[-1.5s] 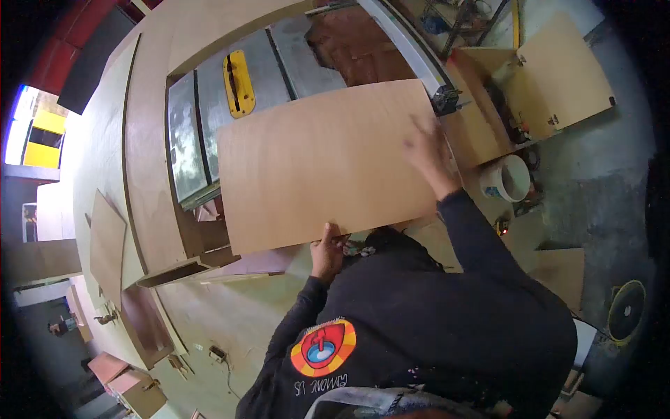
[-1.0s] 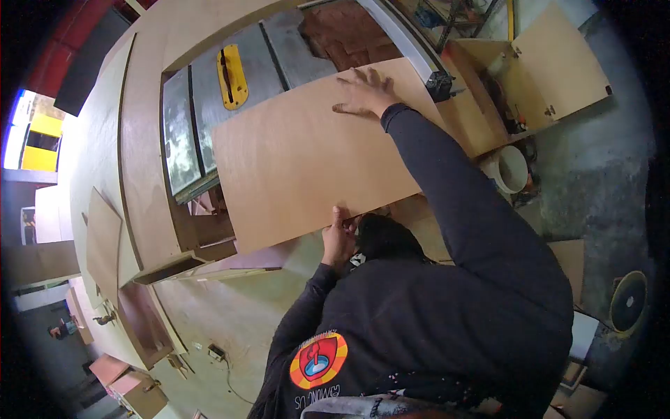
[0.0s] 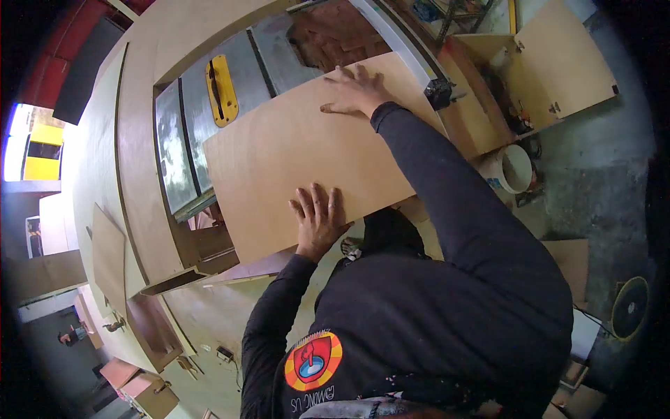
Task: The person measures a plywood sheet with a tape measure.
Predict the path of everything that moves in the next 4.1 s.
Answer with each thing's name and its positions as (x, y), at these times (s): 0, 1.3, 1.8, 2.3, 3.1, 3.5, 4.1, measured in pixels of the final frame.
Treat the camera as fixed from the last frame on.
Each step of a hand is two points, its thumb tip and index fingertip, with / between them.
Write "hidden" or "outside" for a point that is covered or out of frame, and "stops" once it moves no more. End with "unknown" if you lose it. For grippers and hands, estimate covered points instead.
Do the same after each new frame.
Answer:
brown plywood panel: (322, 152) (305, 115) (299, 92) (289, 76) (300, 72) (290, 56) (283, 29)
narrow plywood offcut strip: hidden hidden hidden hidden hidden (204, 103) (202, 76)
left hand: (351, 224)/(334, 188) (335, 176)/(316, 144) (322, 151)/(306, 119) (313, 124)/(298, 97) (309, 117)/(298, 90) (301, 98)/(288, 73) (287, 66)/(278, 47)
right hand: (327, 109)/(330, 77) (310, 76)/(313, 49) (299, 57)/(304, 34) (291, 44)/(295, 23) (334, 107)/(317, 86) (323, 88)/(307, 71) (308, 56)/(294, 47)

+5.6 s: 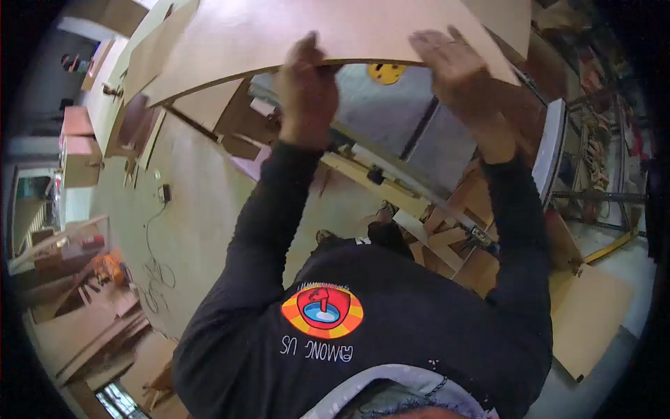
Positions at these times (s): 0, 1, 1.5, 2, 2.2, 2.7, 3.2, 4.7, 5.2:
brown plywood panel: (335, 26) (133, 276) (118, 185) (134, 104) (140, 80) (148, 63) (151, 57) (131, 52) (139, 54)
left hand: (304, 43)/(316, 35) (132, 323)/(137, 313) (104, 243)/(106, 231) (135, 142)/(136, 137) (136, 107)/(141, 104) (135, 109)/(123, 115) (137, 101)/(130, 95) (117, 83)/(116, 82) (118, 85)/(118, 86)
right hand: (438, 63)/(413, 43) (302, 149)/(307, 144) (208, 182)/(209, 181) (175, 88)/(187, 87) (175, 64)/(188, 60) (184, 42)/(202, 33) (187, 65)/(200, 38) (154, 41)/(166, 31) (170, 37)/(177, 37)

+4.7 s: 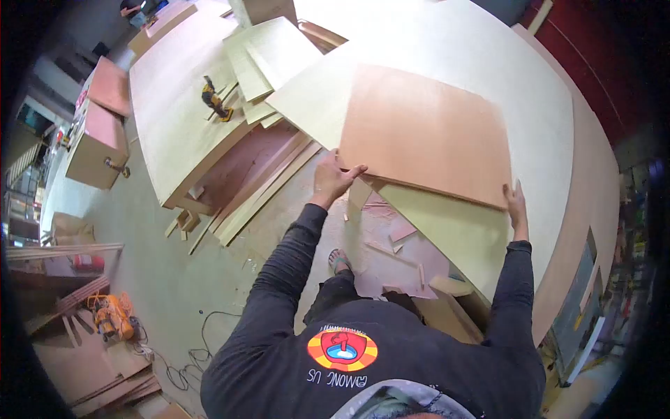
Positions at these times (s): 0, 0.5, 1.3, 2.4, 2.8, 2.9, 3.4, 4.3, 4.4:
brown plywood panel: (427, 131) (422, 140) (415, 133) (390, 146) (390, 153) (389, 152) (389, 154) (399, 149) (396, 138)
left hand: (362, 167)/(347, 153) (356, 169)/(342, 164) (377, 187)/(359, 190) (360, 198)/(341, 207) (363, 206)/(344, 215) (364, 206)/(345, 215) (362, 209)/(341, 217) (335, 180)/(323, 184) (326, 171)/(313, 173)
right hand: (500, 186)/(509, 179) (504, 192)/(507, 200) (494, 134)/(497, 139) (473, 108)/(472, 111) (477, 105)/(478, 101) (472, 101)/(472, 95) (465, 96)/(467, 89) (457, 104)/(459, 108) (461, 92)/(463, 95)

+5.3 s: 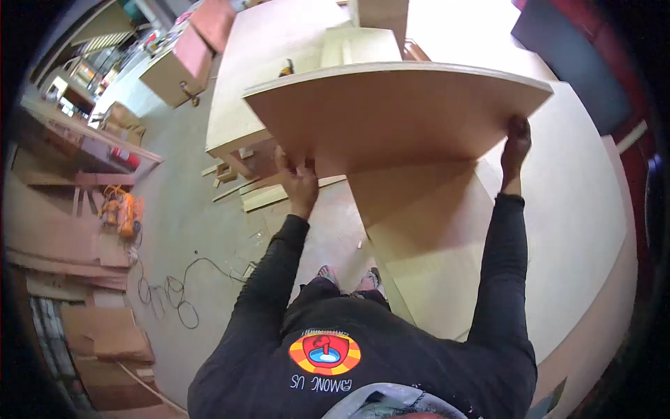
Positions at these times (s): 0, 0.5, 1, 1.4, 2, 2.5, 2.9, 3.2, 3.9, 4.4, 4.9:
brown plywood panel: (398, 117) (394, 115) (399, 119) (402, 117) (414, 118) (398, 121) (392, 114) (395, 109) (443, 260) (440, 256) (435, 264)
brown plywood panel: (398, 113) (393, 111) (399, 114) (401, 113) (413, 113) (398, 117) hidden hidden hidden hidden hidden
left hand: (310, 153)/(289, 140) (308, 150)/(291, 141) (303, 151)/(290, 145) (302, 154)/(289, 147) (296, 154)/(291, 149) (294, 156)/(290, 148) (296, 152)/(293, 142) (262, 113)/(262, 109) (402, 190)/(393, 187) (370, 199)/(369, 194) (348, 233)/(350, 216)
right hand: (516, 119)/(514, 113) (515, 121)/(513, 117) (513, 122)/(514, 118) (512, 122)/(513, 119) (512, 120)/(510, 114) (505, 126)/(506, 117) (512, 120)/(504, 113) (539, 107)/(529, 107) (502, 321)/(494, 329) stops

